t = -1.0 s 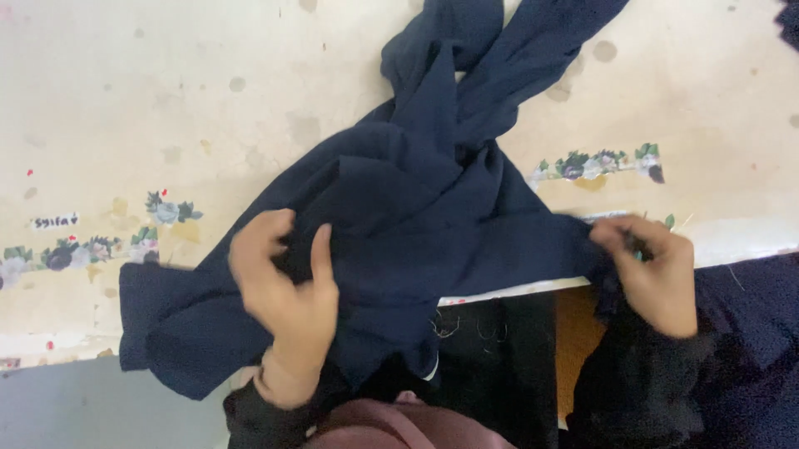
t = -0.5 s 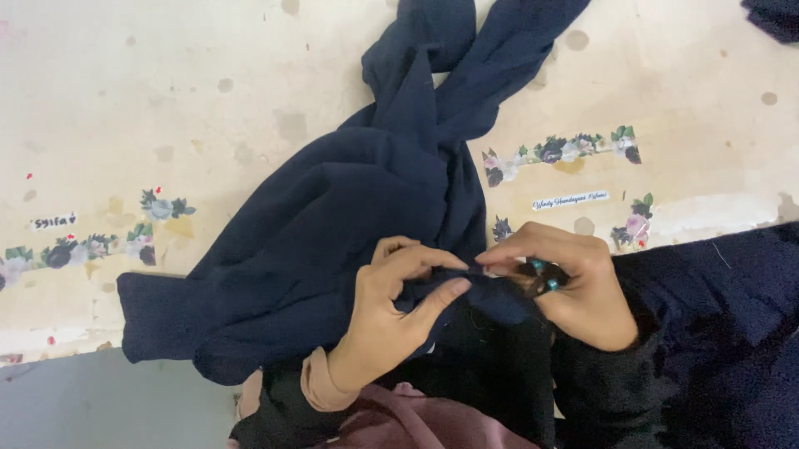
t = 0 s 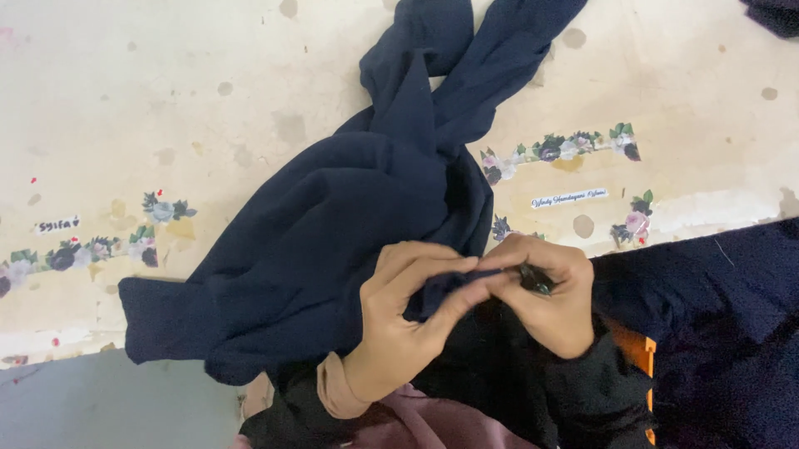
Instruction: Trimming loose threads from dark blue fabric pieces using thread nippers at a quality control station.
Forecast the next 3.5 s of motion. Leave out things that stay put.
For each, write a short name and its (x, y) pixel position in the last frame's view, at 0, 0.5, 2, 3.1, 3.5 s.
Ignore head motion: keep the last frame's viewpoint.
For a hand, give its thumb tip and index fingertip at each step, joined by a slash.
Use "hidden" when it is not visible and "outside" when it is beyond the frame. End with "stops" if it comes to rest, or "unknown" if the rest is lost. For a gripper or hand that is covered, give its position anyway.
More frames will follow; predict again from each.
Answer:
small black thread nippers: (534, 279) (545, 275) (534, 293) (517, 306) (621, 302)
left hand: (485, 285)/(476, 265) (442, 266)/(444, 274) (447, 285)/(456, 280) (441, 269)/(450, 271) (427, 263)/(435, 266)
right hand: (485, 272)/(480, 269) (522, 299)/(512, 224) (477, 288)/(484, 255) (461, 310)/(476, 261) (542, 283)/(568, 302)

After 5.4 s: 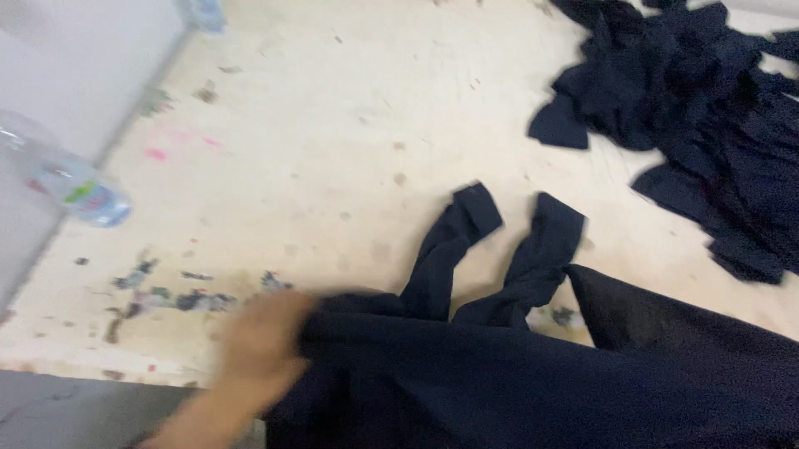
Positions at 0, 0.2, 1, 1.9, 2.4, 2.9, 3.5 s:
dark blue long-sleeved garment: (487, 368) (457, 377) (468, 233) (428, 263) (440, 261) (467, 263) (519, 285)
small black thread nippers: hidden hidden hidden (589, 283) (569, 234) (722, 199) hidden
left hand: (302, 368)/(316, 309) (208, 295)/(208, 259) (249, 226)/(239, 228) (365, 310)/(348, 277) (394, 211)/(382, 193) (368, 131)/(357, 143) (374, 167)/(359, 194)

